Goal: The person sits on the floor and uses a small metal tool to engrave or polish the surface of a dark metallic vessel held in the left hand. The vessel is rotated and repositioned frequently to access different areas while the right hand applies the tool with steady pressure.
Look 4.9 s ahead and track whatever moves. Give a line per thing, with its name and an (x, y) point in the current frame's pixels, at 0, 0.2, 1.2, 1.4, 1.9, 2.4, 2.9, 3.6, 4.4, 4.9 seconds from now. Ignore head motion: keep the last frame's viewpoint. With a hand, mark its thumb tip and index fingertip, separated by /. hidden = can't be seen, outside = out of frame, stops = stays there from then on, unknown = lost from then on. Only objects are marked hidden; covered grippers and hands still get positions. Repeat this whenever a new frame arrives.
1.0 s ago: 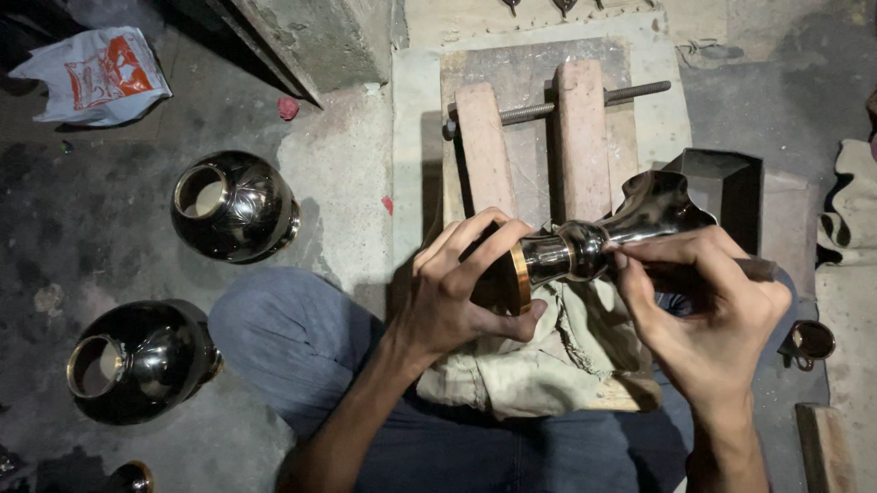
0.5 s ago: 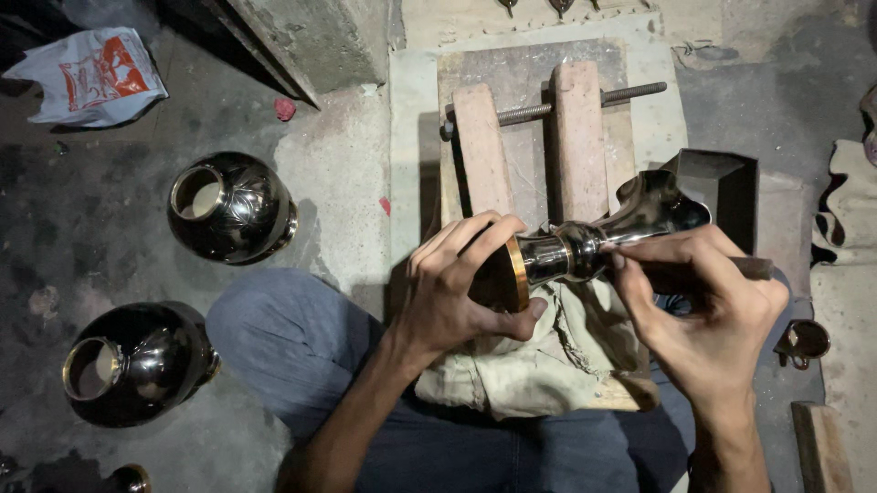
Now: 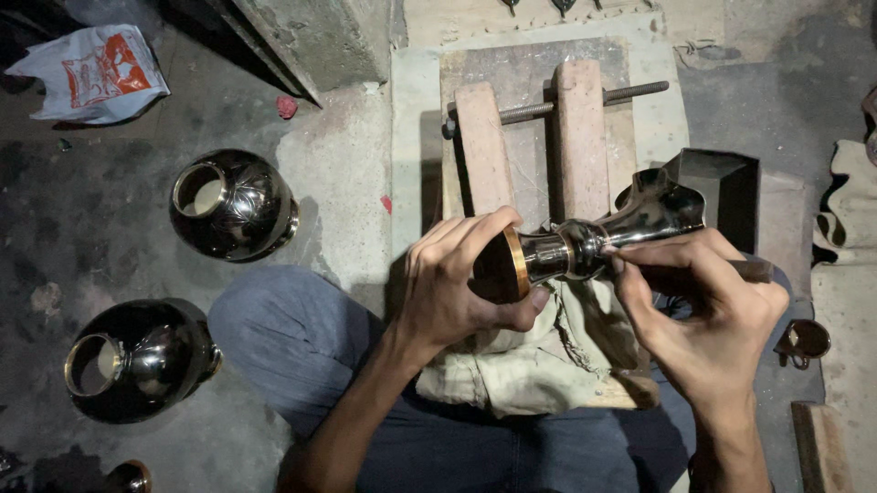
left hand: (545, 300)/(515, 223) (546, 308)/(513, 212) (546, 314)/(533, 239) (540, 306)/(541, 252) (537, 296)/(520, 212) (538, 307)/(529, 241) (535, 322)/(517, 227) (544, 300)/(528, 222) (537, 311)/(540, 250) (537, 295)/(523, 216)
right hand: (633, 266)/(637, 248) (631, 252)/(637, 239) (629, 246)/(639, 229) (631, 252)/(638, 239) (632, 265)/(638, 247) (633, 257)/(637, 248) (628, 253)/(637, 241) (627, 257)/(634, 247) (627, 255)/(633, 240) (629, 259)/(636, 249)

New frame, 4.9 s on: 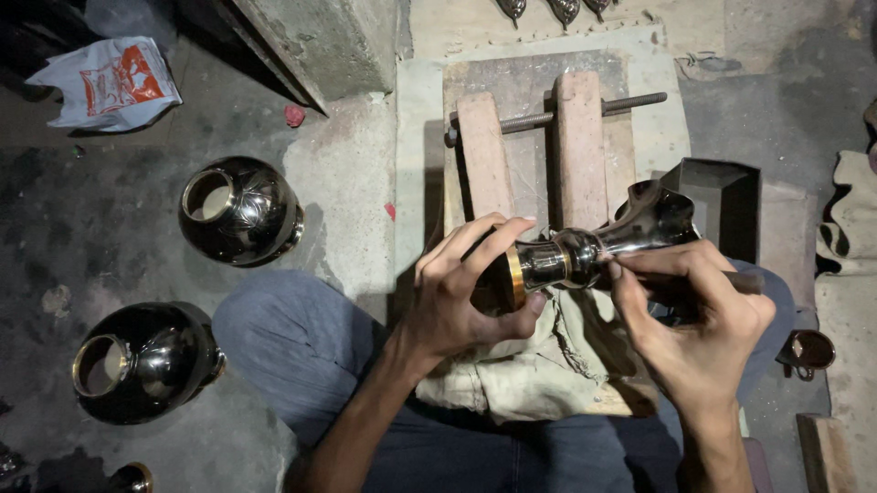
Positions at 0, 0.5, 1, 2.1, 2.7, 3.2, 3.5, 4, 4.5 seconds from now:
dark metal vase with fluted rim: (588, 255) (588, 254) (595, 263) (573, 281) (587, 306) (567, 280) (560, 274) (585, 271) (586, 254)
slim metal engraving tool: (684, 274) (678, 283) (608, 349) (599, 321) (616, 267) (628, 226) (626, 230) (695, 239) hidden
left hand: (537, 301)/(524, 222) (539, 297)/(523, 219) (547, 329)/(522, 268) (506, 363)/(488, 294) (444, 278)/(459, 221) (499, 382)/(518, 230) (520, 371)/(519, 252) (511, 371)/(395, 211) (432, 468)/(437, 329)
right hand: (628, 265)/(635, 256) (628, 280)/(633, 268) (575, 334)/(576, 309) (540, 328)/(567, 294) (571, 362)/(576, 279) (659, 280)/(612, 250) (636, 286)/(585, 239) (613, 317)/(618, 255) (566, 286)/(575, 251)

